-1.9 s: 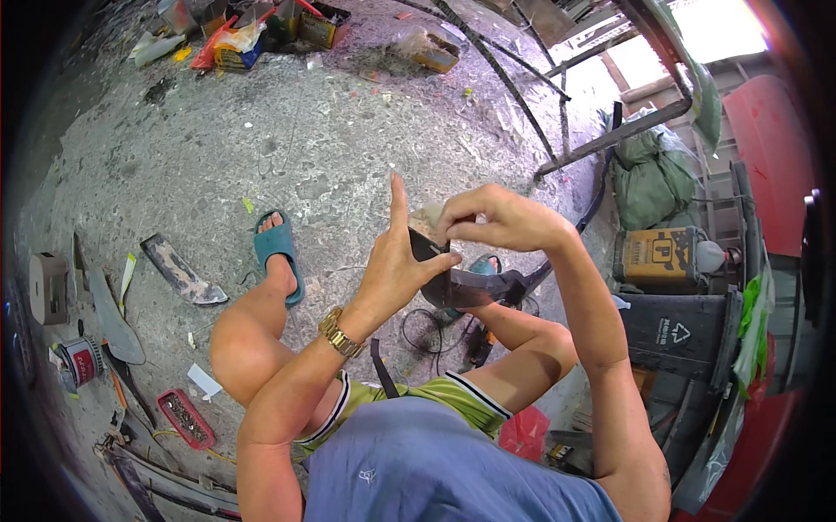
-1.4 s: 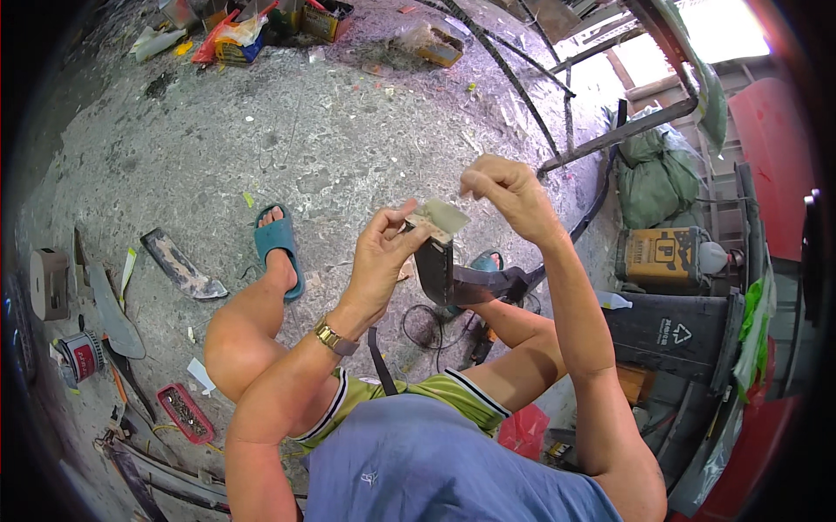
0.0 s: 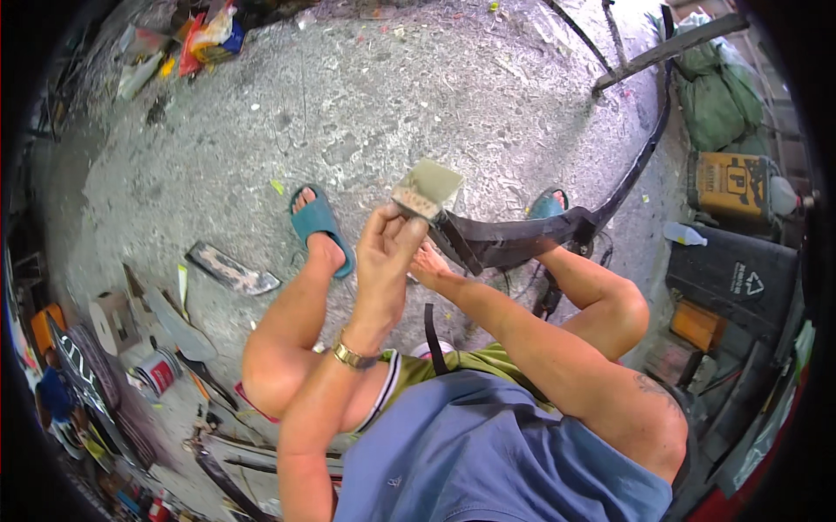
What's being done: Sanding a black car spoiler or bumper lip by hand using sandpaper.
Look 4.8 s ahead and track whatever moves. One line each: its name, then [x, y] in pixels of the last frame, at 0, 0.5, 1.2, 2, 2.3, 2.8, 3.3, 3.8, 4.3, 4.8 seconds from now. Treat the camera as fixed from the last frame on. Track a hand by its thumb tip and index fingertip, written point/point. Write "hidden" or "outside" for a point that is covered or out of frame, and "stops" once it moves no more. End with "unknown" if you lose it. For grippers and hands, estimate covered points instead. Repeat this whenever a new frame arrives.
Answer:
long black bumper lip: [575, 226] [582, 231] [569, 287] [557, 293] [554, 295] [557, 298] [549, 292] [563, 290] [566, 289] [565, 298]
dark grey folded sandpaper: hidden hidden [565, 188] [462, 154] [481, 149] [455, 147] [484, 160] [517, 166] [561, 161] [446, 146]
pale translucent patch: [431, 184] [425, 178] [453, 168] hidden hidden hidden hidden [460, 149] [466, 149] hidden
left hand: [418, 220]/[408, 206] [432, 226]/[410, 198] [486, 225]/[446, 191] [510, 213]/[456, 167] [511, 218]/[456, 167] [507, 217]/[453, 166] [507, 220]/[454, 169] [507, 218]/[465, 178] [502, 212]/[462, 179] [504, 217]/[455, 171]
right hand: [414, 270]/[403, 258] [424, 282]/[416, 268] [584, 210]/[572, 157] [482, 222]/[443, 182] [491, 220]/[455, 173] [479, 229]/[439, 179] [476, 231]/[440, 178] [546, 235]/[490, 196] [580, 222]/[517, 193] [478, 230]/[441, 185]

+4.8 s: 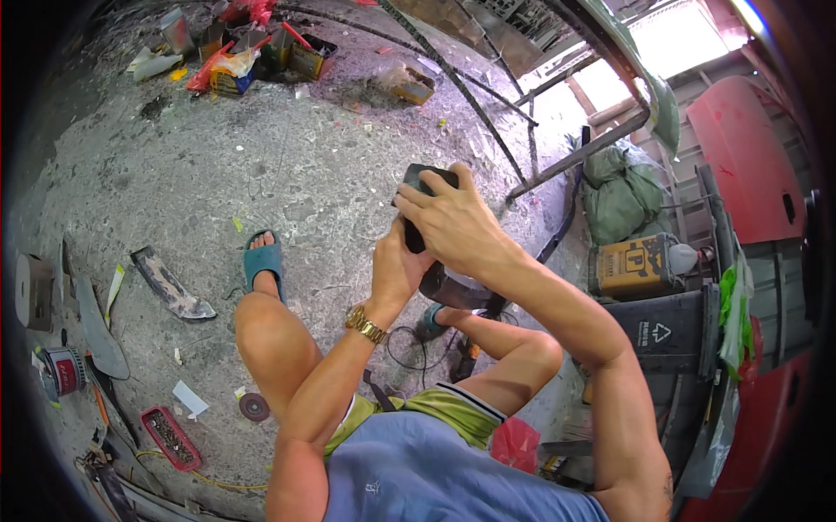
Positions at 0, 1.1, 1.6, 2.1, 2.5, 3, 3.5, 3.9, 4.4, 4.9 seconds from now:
long black bumper lip: [490, 301] [492, 293] [494, 285] [510, 278] [512, 274] [514, 274] [502, 282] [503, 283] [507, 281] [502, 273]
dark grey folded sandpaper: [426, 180] [420, 181] [446, 317] [390, 339] [371, 361] hidden hidden hidden hidden [356, 331]
pale translucent patch: hidden hidden [406, 199] [389, 202] [372, 199] [360, 200] [340, 196] [345, 195] [358, 195] [367, 191]
left hand: [447, 241]/[415, 212] [446, 244]/[414, 226] [415, 225]/[392, 216] [365, 212]/[377, 216] [366, 215]/[364, 219] [348, 210]/[356, 215] [383, 209]/[371, 167] [348, 175]/[336, 153] [358, 202]/[339, 178] [358, 202]/[354, 203]
right hand: [436, 234]/[416, 205] [432, 221]/[413, 211] [472, 325]/[451, 314] [444, 328]/[425, 317] [433, 332]/[417, 323] [379, 274]/[398, 221] [359, 270]/[370, 231] [362, 271]/[372, 231] [365, 272]/[373, 232] [419, 275]/[410, 245]

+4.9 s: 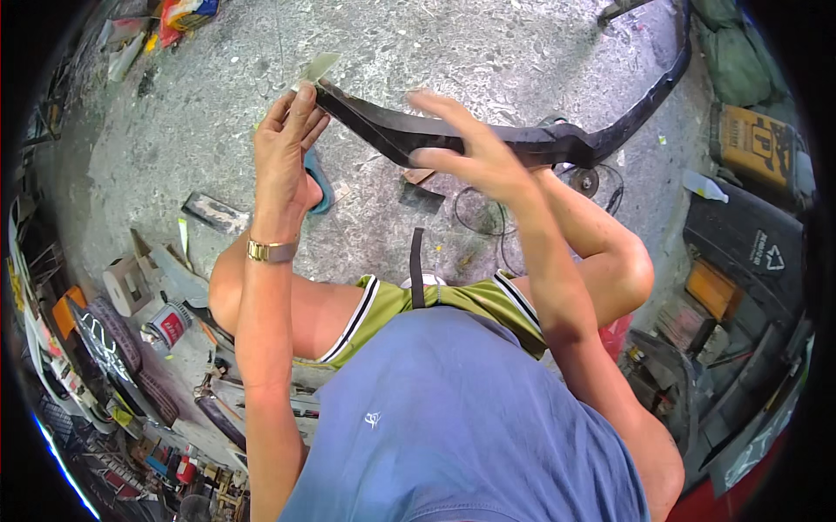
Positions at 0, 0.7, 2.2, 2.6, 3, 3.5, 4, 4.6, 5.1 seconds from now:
long black bumper lip: [570, 144] [547, 129] [564, 185] [570, 184] [582, 173] [597, 161] [610, 175] [592, 157] [580, 147]
dark grey folded sandpaper: [421, 200] [421, 200] [469, 148] [449, 120] [318, 83] [346, 83] [553, 119] [383, 177] [366, 186]
pale translucent patch: [319, 68] [343, 78] [348, 69] [359, 60] [356, 61] [352, 63] [348, 64] [306, 73] [292, 74]
left hand: [302, 92]/[311, 88] [310, 104]/[319, 105] [351, 109]/[338, 89] [387, 115]/[343, 83] [394, 116]/[358, 82] [397, 124]/[362, 87] [347, 92]/[327, 72] [268, 59]/[295, 72] [300, 49]/[297, 69]
right hand: [418, 164]/[409, 116] [427, 198]/[433, 183] [480, 150]/[449, 125] [449, 130]/[427, 92] [374, 123]/[310, 98] [388, 130]/[330, 99] [551, 113]/[544, 87] [390, 198]/[380, 167] [380, 206]/[362, 183]

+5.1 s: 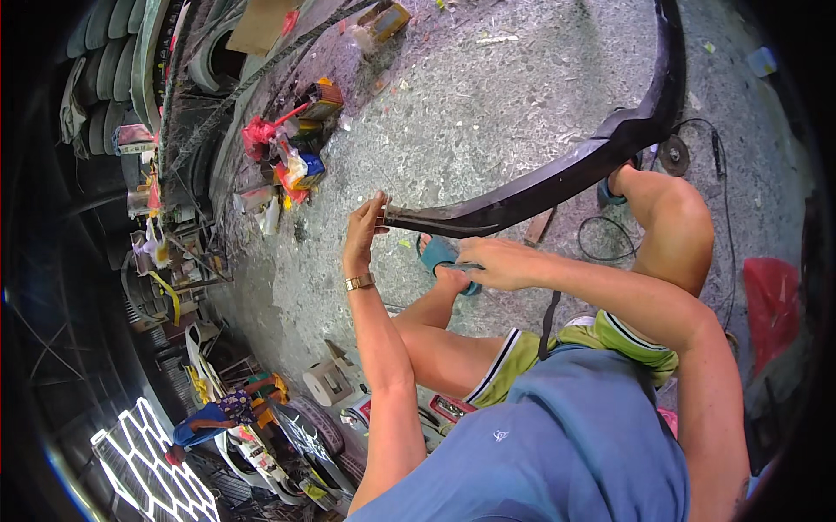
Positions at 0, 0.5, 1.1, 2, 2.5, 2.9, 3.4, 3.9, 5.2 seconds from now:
long black bumper lip: [627, 130] [627, 130] [626, 130] [624, 130] [584, 137] [555, 141] [570, 138] [602, 125] [596, 122]
dark grey folded sandpaper: [461, 266] [466, 282] [469, 282] [465, 272] [386, 187] [393, 158] [400, 197] [464, 157] [414, 221]
left hand: [377, 193]/[390, 202] [388, 194]/[384, 190] [390, 194]/[385, 186] [364, 189]/[380, 189] [406, 213]/[371, 186] [416, 216]/[362, 186] [415, 223]/[367, 191] [363, 206]/[395, 208] [402, 228]/[395, 210]
right hand: [474, 277]/[460, 264] [483, 301]/[475, 296] [493, 301]/[486, 295] [487, 278]/[470, 267] [429, 191]/[392, 180] [425, 166]/[391, 159] [426, 193]/[400, 190] [470, 155]/[462, 146] [431, 222]/[413, 213]

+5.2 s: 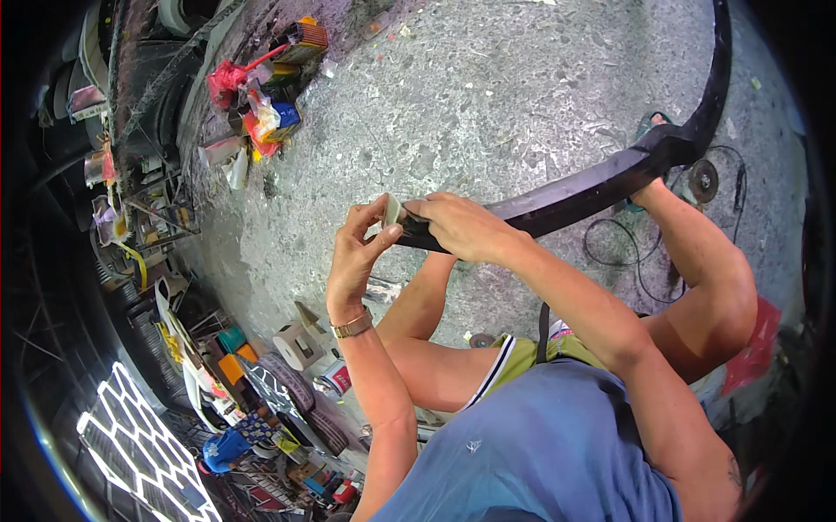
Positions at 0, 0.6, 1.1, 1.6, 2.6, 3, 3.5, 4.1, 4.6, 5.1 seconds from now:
dark grey folded sandpaper: [414, 215] [418, 218] [483, 142] [415, 208] [437, 188] [418, 196] [415, 193] [417, 179] [407, 195] [407, 196]
left hand: [401, 229]/[390, 199] [410, 230]/[398, 201] [353, 205]/[382, 195] [340, 198]/[376, 195] [350, 197]/[384, 195] [352, 196]/[385, 196] [351, 195]/[387, 198] [339, 198]/[381, 198] [389, 233]/[379, 206] [389, 235]/[378, 207]
right hand: [437, 221]/[413, 204] [434, 221]/[410, 210] [498, 152]/[497, 136] [431, 225]/[426, 211] [429, 191]/[423, 171] [418, 202]/[412, 192] [414, 200]/[413, 191] [409, 180]/[416, 177] [399, 187]/[408, 187] [397, 189]/[406, 191]

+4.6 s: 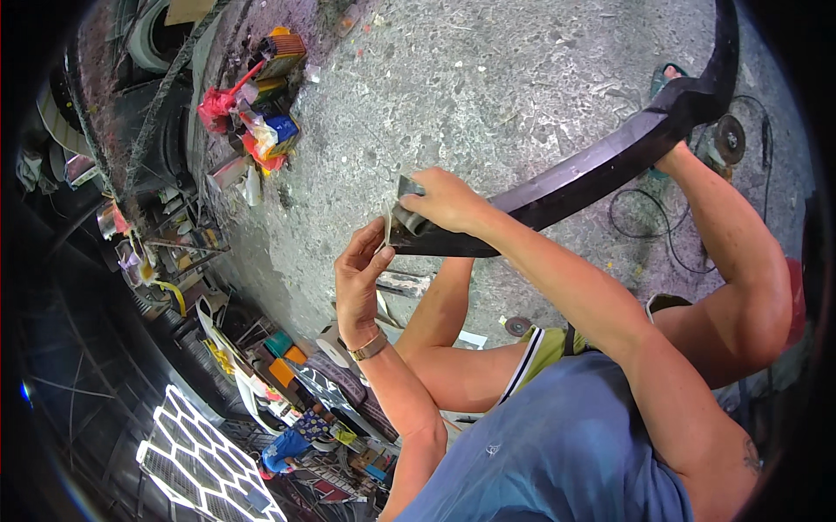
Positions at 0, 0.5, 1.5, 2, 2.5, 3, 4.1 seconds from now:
long black bumper lip: [677, 103] [677, 103] [703, 107] [706, 111] [691, 104] [698, 109] [683, 104]
dark grey folded sandpaper: [409, 202] [409, 203] [416, 202] [419, 156] [372, 196] [377, 189] [415, 194]
left hand: [394, 250]/[380, 221] [394, 252]/[379, 223] [386, 235]/[366, 210] [365, 198]/[382, 192] [361, 212]/[366, 190] [372, 212]/[374, 208] [394, 239]/[383, 214]
right hand: [398, 196]/[409, 192] [396, 198]/[408, 196] [419, 218]/[425, 200] [412, 157]/[413, 142] [365, 208]/[368, 190] [364, 204]/[382, 183] [421, 198]/[423, 188]

